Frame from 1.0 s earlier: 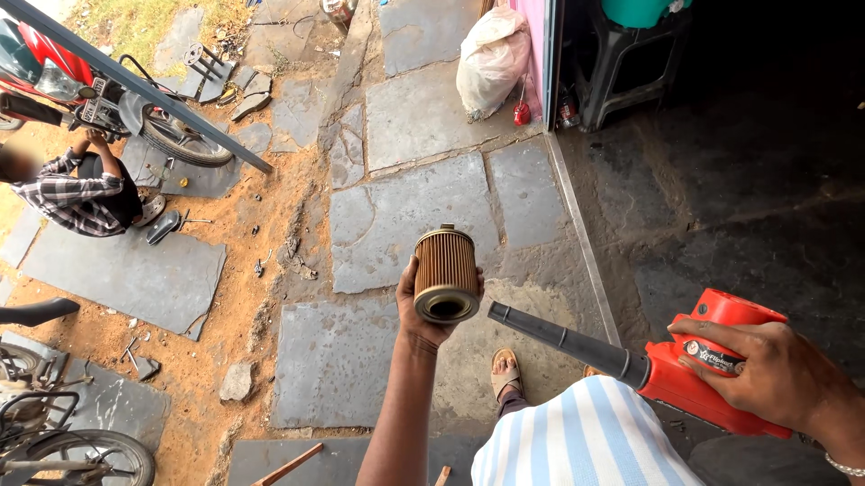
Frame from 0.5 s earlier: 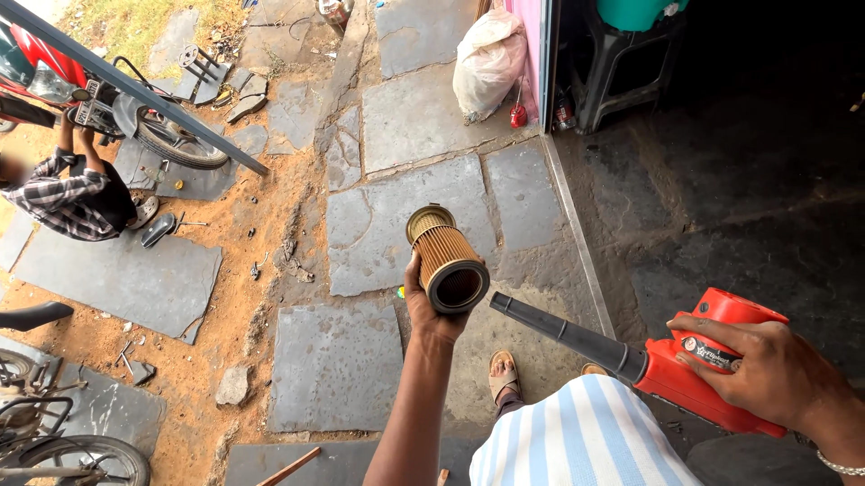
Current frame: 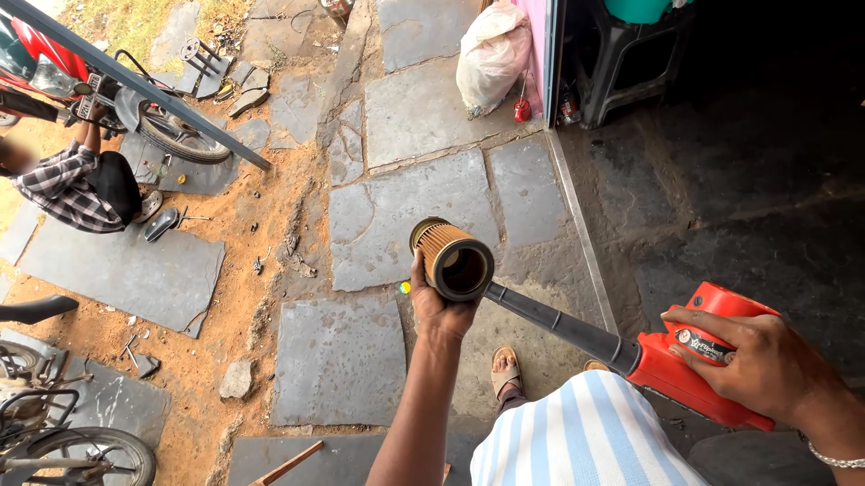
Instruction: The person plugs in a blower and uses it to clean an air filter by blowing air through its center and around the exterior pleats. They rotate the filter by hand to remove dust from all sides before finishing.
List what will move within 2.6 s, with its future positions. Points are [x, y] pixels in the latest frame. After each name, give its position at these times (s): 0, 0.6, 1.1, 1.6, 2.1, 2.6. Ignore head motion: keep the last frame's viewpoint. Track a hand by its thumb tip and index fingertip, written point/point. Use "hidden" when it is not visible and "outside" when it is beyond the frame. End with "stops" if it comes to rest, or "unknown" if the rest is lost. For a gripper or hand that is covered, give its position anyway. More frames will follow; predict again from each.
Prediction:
cylindrical pleated air filter: [451, 258] [468, 263] [461, 267] [467, 261] [467, 254] [453, 247]
red blower with black nozzle: [674, 358] [666, 354] [663, 352] [664, 354] [666, 360] [711, 394]
left hand: [413, 254]/[452, 241] [431, 250]/[468, 245] [423, 253]/[469, 246] [425, 255]/[480, 251] [421, 254]/[490, 243] [452, 278]/[450, 233]
right hand: [670, 352]/[668, 312] [661, 348]/[663, 310] [656, 347]/[657, 307] [655, 354]/[655, 311] [660, 370]/[657, 318] [701, 393]/[705, 352]

